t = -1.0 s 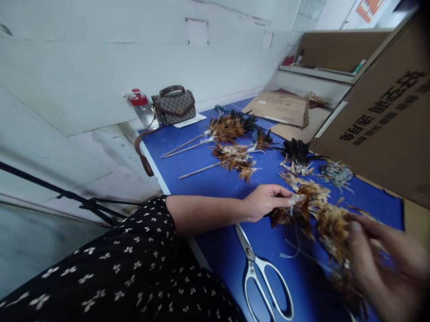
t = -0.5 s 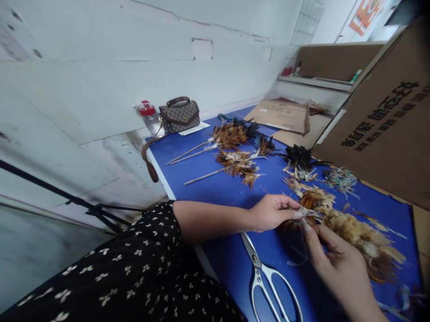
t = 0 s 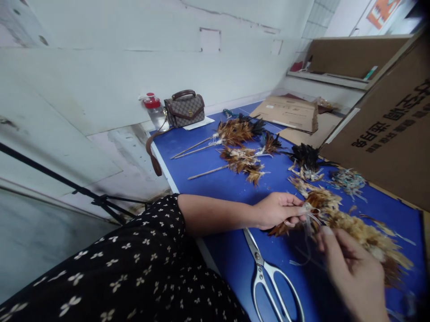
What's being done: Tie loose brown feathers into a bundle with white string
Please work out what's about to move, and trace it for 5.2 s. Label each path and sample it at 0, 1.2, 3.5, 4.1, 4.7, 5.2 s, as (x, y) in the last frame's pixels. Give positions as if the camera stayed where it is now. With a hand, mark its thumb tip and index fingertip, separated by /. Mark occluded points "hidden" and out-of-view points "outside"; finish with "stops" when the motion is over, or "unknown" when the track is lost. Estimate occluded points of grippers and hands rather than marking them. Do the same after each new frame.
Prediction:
brown feather bundle with white base: (302, 212) (292, 206) (307, 218) (302, 211) (304, 214) (303, 216)
white string: (309, 233) (298, 222) (313, 233) (304, 230) (302, 235) (305, 239)
left hand: (322, 215)/(304, 213) (309, 208)/(294, 210) (317, 218)/(309, 223) (303, 210)/(301, 218) (306, 216)/(302, 223) (306, 217)/(298, 226)
right hand: (316, 230)/(317, 241) (296, 233)/(296, 243) (354, 234)/(353, 221) (308, 232)/(308, 240) (307, 238)/(302, 240) (310, 229)/(312, 229)

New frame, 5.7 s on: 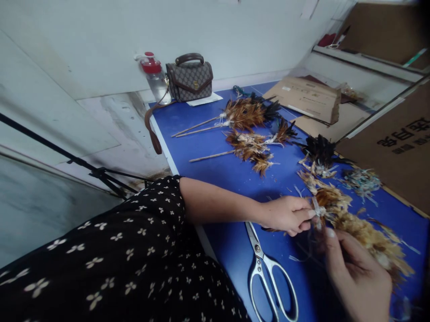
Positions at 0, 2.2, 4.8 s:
brown feather bundle with white base: (314, 213) (311, 207) (320, 225)
white string: (313, 236) (306, 231) (314, 250)
left hand: (319, 216)/(315, 221) (306, 208)/(309, 209) (339, 240)/(312, 223)
right hand: (324, 234)/(320, 233) (326, 237)/(322, 244) (323, 232)/(325, 221)

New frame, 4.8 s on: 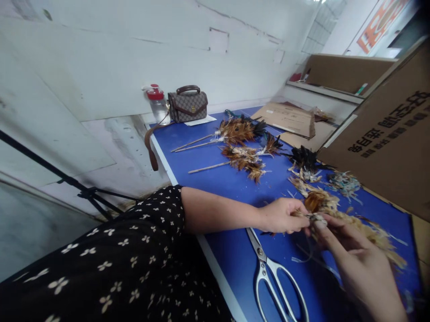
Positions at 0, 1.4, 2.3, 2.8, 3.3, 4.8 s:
brown feather bundle with white base: (313, 220) (309, 212) (306, 209) (304, 204) (311, 215) (314, 224)
left hand: (330, 228)/(307, 220) (314, 214)/(306, 215) (313, 211)/(306, 213) (312, 206)/(300, 206) (322, 223)/(306, 221) (326, 244)/(309, 230)

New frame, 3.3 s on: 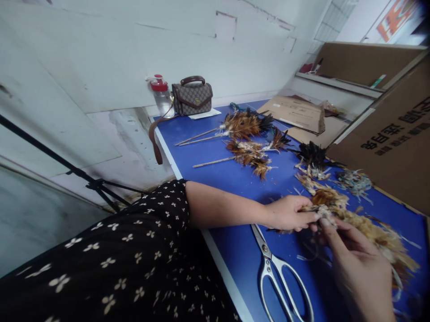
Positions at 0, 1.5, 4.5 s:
brown feather bundle with white base: (320, 214) (323, 223) (335, 223)
white string: (317, 243) (319, 248) (335, 237)
left hand: (333, 223)/(314, 220) (338, 246)/(318, 230) (332, 222)/(336, 227)
right hand: (320, 221)/(323, 217) (322, 233)/(324, 214) (336, 236)/(336, 238)

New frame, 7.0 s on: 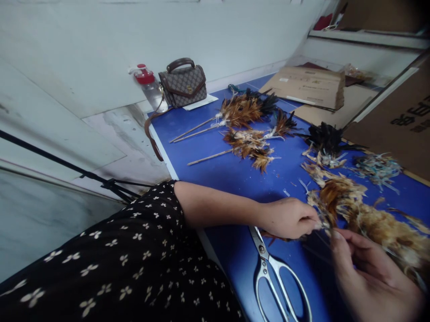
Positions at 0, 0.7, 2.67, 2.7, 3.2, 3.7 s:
brown feather bundle with white base: (319, 223) (320, 202) (322, 203) (322, 203) (324, 208) (317, 197)
white string: (324, 238) (320, 231) (316, 227) (316, 227) (322, 228) (314, 225)
left hand: (319, 231)/(312, 233) (337, 200)/(322, 211) (349, 205)/(328, 212) (349, 205)/(328, 212) (351, 215)/(330, 219) (332, 197)/(321, 206)

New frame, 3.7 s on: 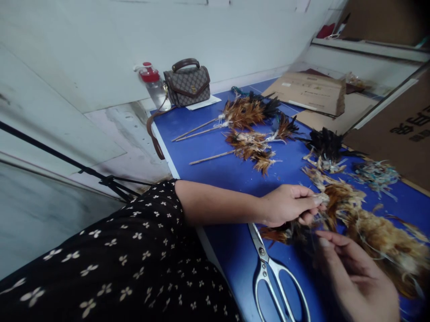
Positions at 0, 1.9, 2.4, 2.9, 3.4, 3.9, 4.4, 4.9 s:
brown feather bundle with white base: (318, 201) (326, 261) (319, 227) (327, 233) (326, 228) (325, 226) (326, 230) (322, 229)
white string: (314, 229) (333, 264) (347, 242) (338, 238) (351, 244) (347, 239) (350, 242) (349, 243)
left hand: (333, 202)/(322, 210) (325, 271)/(318, 268) (317, 232)/(312, 234) (329, 237)/(324, 239) (327, 240)/(318, 233) (353, 237)/(326, 230) (345, 238)/(323, 238) (349, 239)/(321, 233)

